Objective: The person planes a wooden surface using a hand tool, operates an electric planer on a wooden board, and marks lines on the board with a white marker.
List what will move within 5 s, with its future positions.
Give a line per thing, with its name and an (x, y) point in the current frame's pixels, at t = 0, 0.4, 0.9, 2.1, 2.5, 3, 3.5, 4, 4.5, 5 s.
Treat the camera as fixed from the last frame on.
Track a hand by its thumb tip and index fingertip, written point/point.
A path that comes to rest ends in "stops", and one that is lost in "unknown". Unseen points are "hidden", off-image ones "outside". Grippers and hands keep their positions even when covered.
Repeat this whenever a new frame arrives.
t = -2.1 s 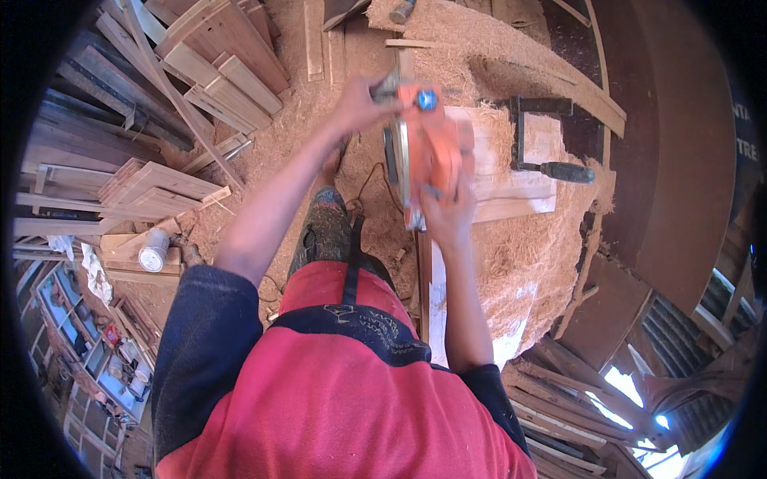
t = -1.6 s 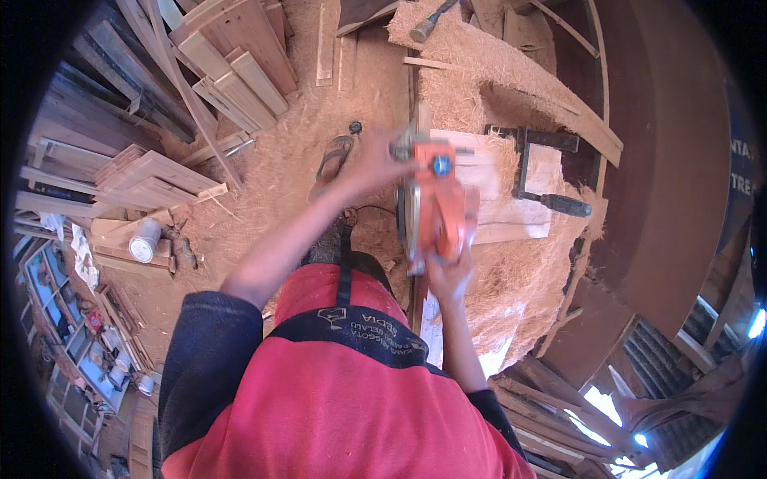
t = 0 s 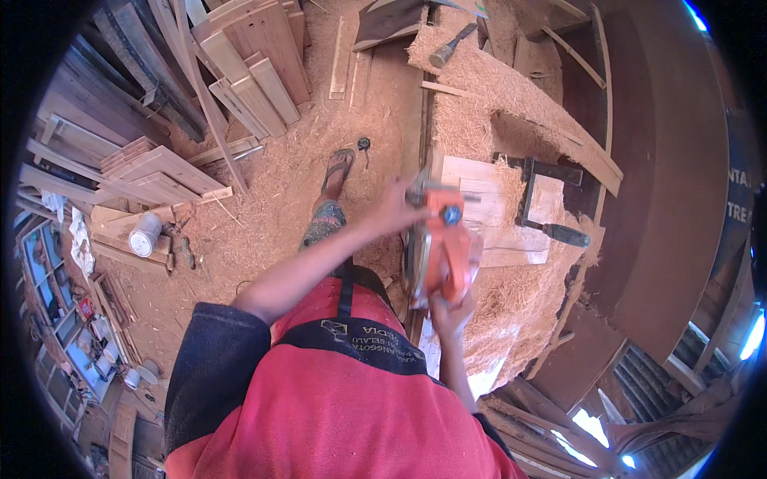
orange electric planer: (446, 245) (449, 224) (450, 213) (448, 227) (443, 256) (446, 239) (451, 203) (434, 289) (454, 171) (434, 282)
left hand: (432, 224)/(420, 180) (434, 192)/(423, 149) (435, 175)/(424, 145) (433, 193)/(423, 155) (428, 228)/(416, 182) (429, 207)/(418, 168) (439, 165)/(428, 139) (422, 262)/(409, 214) (441, 133)/(431, 107) (421, 254)/(410, 205)
right hand: (435, 298)/(441, 289) (438, 265)/(449, 257) (440, 251)/(450, 246) (438, 267)/(447, 261) (431, 302)/(441, 293) (434, 279)/(448, 268) (445, 243)/(454, 232) (425, 330)/(432, 324) (449, 211)/(459, 203) (426, 323)/(433, 316)

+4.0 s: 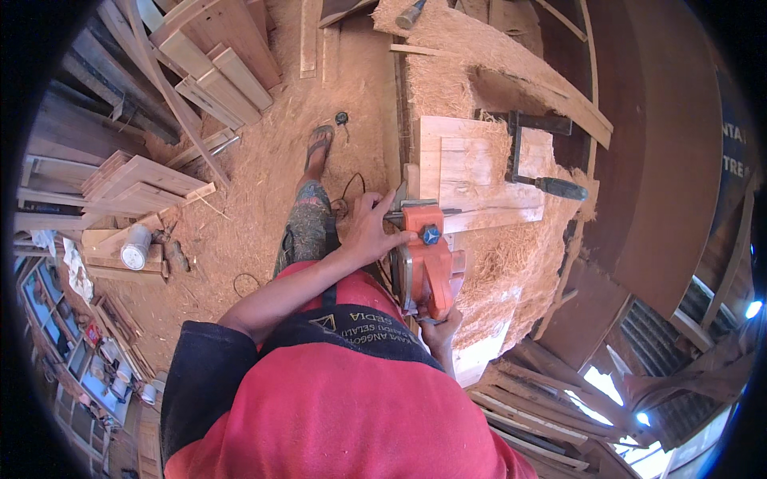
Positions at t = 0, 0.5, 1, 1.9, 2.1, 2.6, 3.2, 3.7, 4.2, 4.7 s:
orange electric planer: (427, 260) (433, 135) (426, 252) (428, 237) (427, 237) (435, 127) (431, 211) (433, 196) (433, 181) (432, 230)
left hand: (411, 233)/(392, 185) (416, 97)/(403, 71) (409, 224)/(392, 175) (413, 208)/(392, 159) (410, 208)/(390, 161) (418, 93)/(406, 61) (411, 182)/(393, 135) (414, 169)/(395, 120) (414, 144)/(394, 99) (415, 201)/(397, 149)
right hand: (422, 304)/(429, 297) (433, 177)/(442, 168) (422, 297)/(429, 289) (423, 286)/(432, 276) (422, 286)/(430, 277) (436, 176)/(444, 164) (422, 262)/(431, 252) (428, 243)/(436, 233) (431, 231)/(435, 222) (427, 274)/(436, 263)

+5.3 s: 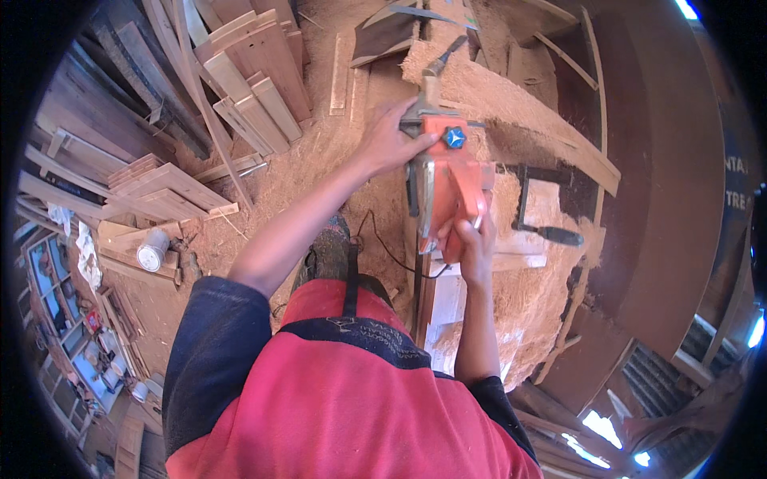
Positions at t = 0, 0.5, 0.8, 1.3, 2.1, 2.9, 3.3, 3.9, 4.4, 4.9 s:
orange electric planer: (451, 183) (475, 357) (474, 383) (469, 391) stops
left hand: (435, 145)/(415, 104) (423, 238)/(419, 224) (427, 229)/(423, 215) (396, 218)/(391, 217) (449, 127)/(441, 129) (509, 170)/(510, 155) (503, 170)/(509, 150) (431, 13)/(423, 10) outside (470, 111)/(474, 113)
right hand: (458, 226)/(458, 214) (484, 384)/(483, 373) (487, 392)/(481, 392) (480, 395)/(479, 394) (514, 288)/(521, 297) (570, 229)/(560, 232) (562, 227)/(551, 230) (549, 249)/(549, 256) (474, 199)/(487, 203) (446, 126)/(456, 132)

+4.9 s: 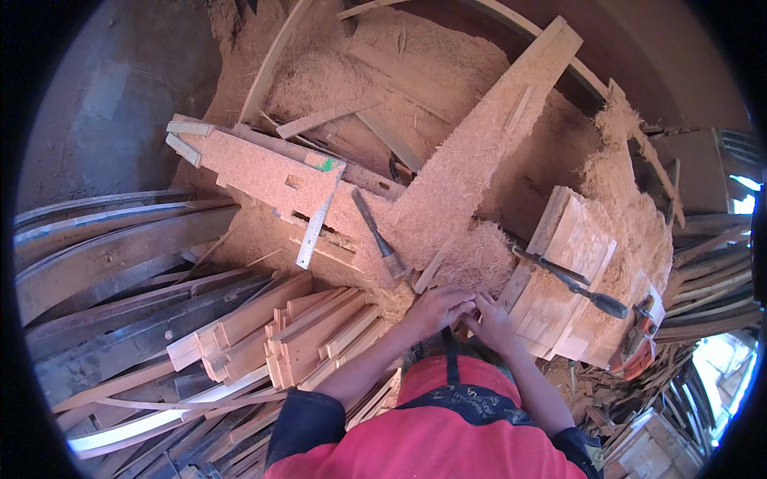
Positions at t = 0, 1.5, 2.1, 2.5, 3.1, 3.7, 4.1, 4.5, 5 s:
small white glue bottle: hidden (502, 325) (603, 336) (605, 352) (602, 362) (601, 361) (601, 361) (603, 357) (607, 356)
left hand: (463, 300)/(465, 291) (356, 169)/(353, 168) (513, 323)/(509, 317) (543, 348)/(537, 339) (553, 348)/(540, 338) (547, 350)/(533, 340) (544, 352)/(537, 338) (553, 352)/(547, 337) (549, 356)/(547, 339)
right hand: (463, 316)/(470, 299) (493, 332)/(498, 322) (589, 337)/(593, 329) (592, 352)/(595, 344) (590, 362)/(592, 355) (589, 361)/(592, 353) (589, 360)/(592, 352) (590, 356)/(593, 348) (593, 355)/(596, 348)

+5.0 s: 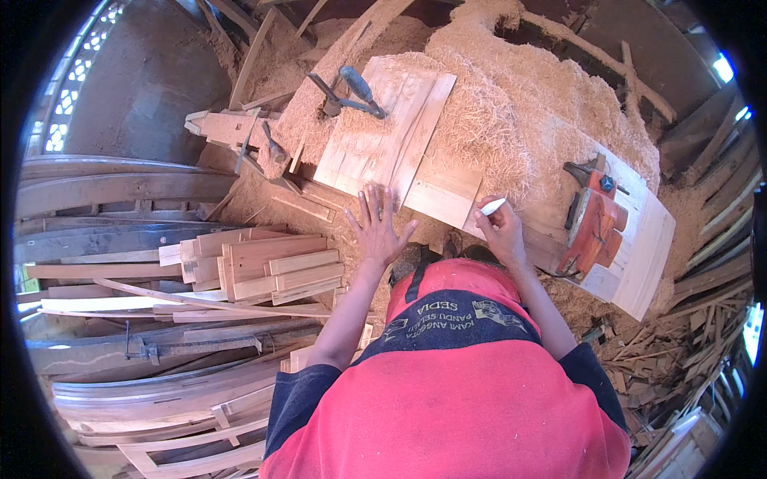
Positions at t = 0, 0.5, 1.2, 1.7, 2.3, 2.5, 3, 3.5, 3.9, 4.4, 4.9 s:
small white glue bottle: (493, 206) (489, 206) (490, 204) (495, 203) (489, 206) (489, 206) (494, 207) (492, 207) (483, 209) (451, 217) (434, 224)
small white bottle cap: hidden hidden hidden hidden hidden hidden hidden hidden hidden (443, 208) (379, 179)
right hand: (477, 214)/(481, 205) (474, 214)/(479, 205) (475, 211)/(480, 201) (479, 211)/(483, 202) (476, 215)/(480, 205) (476, 215)/(480, 207) (479, 214)/(483, 206) (478, 214)/(482, 207) (474, 215)/(478, 205) (451, 222)/(440, 208) (426, 226)/(426, 224)

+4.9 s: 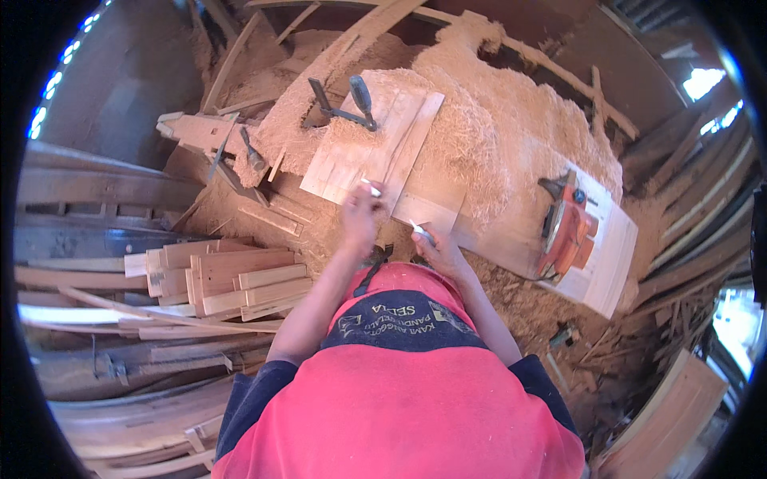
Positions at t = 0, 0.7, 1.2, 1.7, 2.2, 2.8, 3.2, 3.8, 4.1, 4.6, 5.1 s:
small white glue bottle: (423, 235) (433, 257) (419, 243) (402, 216) (399, 215) stops
small white bottle cap: (373, 189) (391, 233) hidden hidden hidden hidden hidden hidden hidden hidden hidden
left hand: (371, 187)/(382, 187) (366, 243)/(392, 222) (335, 260)/(348, 236) (294, 296)/(294, 292) (294, 283)/(293, 276) stops
right hand: (416, 236)/(414, 234) (427, 255)/(423, 258) (415, 242)/(417, 237) (398, 218)/(407, 214) (393, 215)/(404, 213) stops

